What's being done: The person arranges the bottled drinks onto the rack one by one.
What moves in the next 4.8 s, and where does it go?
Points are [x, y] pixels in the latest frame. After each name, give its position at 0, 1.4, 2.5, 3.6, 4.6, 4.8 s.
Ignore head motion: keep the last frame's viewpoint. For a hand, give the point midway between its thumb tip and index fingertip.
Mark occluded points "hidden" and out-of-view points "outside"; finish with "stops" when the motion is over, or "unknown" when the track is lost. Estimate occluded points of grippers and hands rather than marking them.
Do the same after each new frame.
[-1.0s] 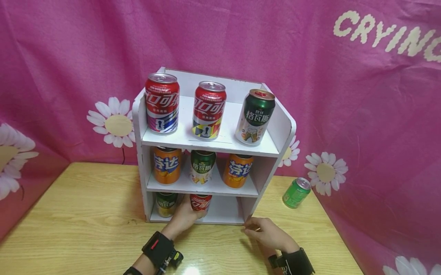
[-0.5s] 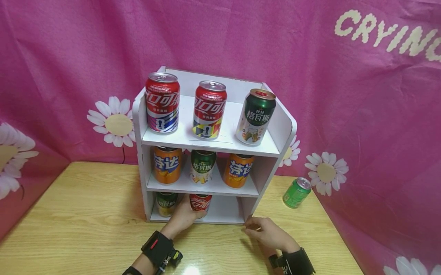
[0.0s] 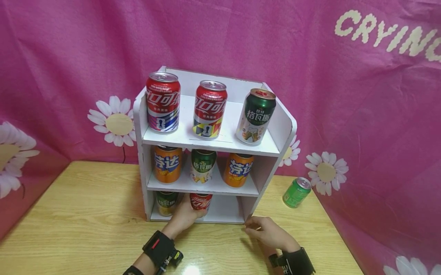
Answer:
bright green soda can: [296, 193] [296, 193] [297, 192] [296, 192] [285, 195] [286, 196]
left hand: [204, 196] [162, 219] [135, 197] stops
right hand: [246, 225] [256, 219] [299, 191] [297, 185] [283, 185] [283, 186]

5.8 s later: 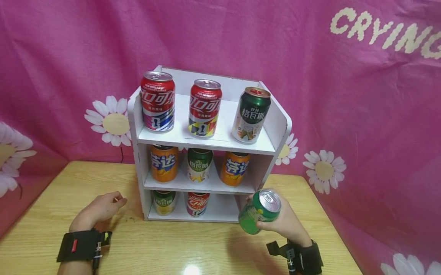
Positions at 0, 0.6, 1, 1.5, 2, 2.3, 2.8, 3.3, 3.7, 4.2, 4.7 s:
bright green soda can: [260, 212] [238, 221] [229, 222] [229, 215] [227, 209] [227, 207] stops
right hand: [256, 203] [235, 215] [227, 216] [227, 208] [225, 199] [227, 195] stops

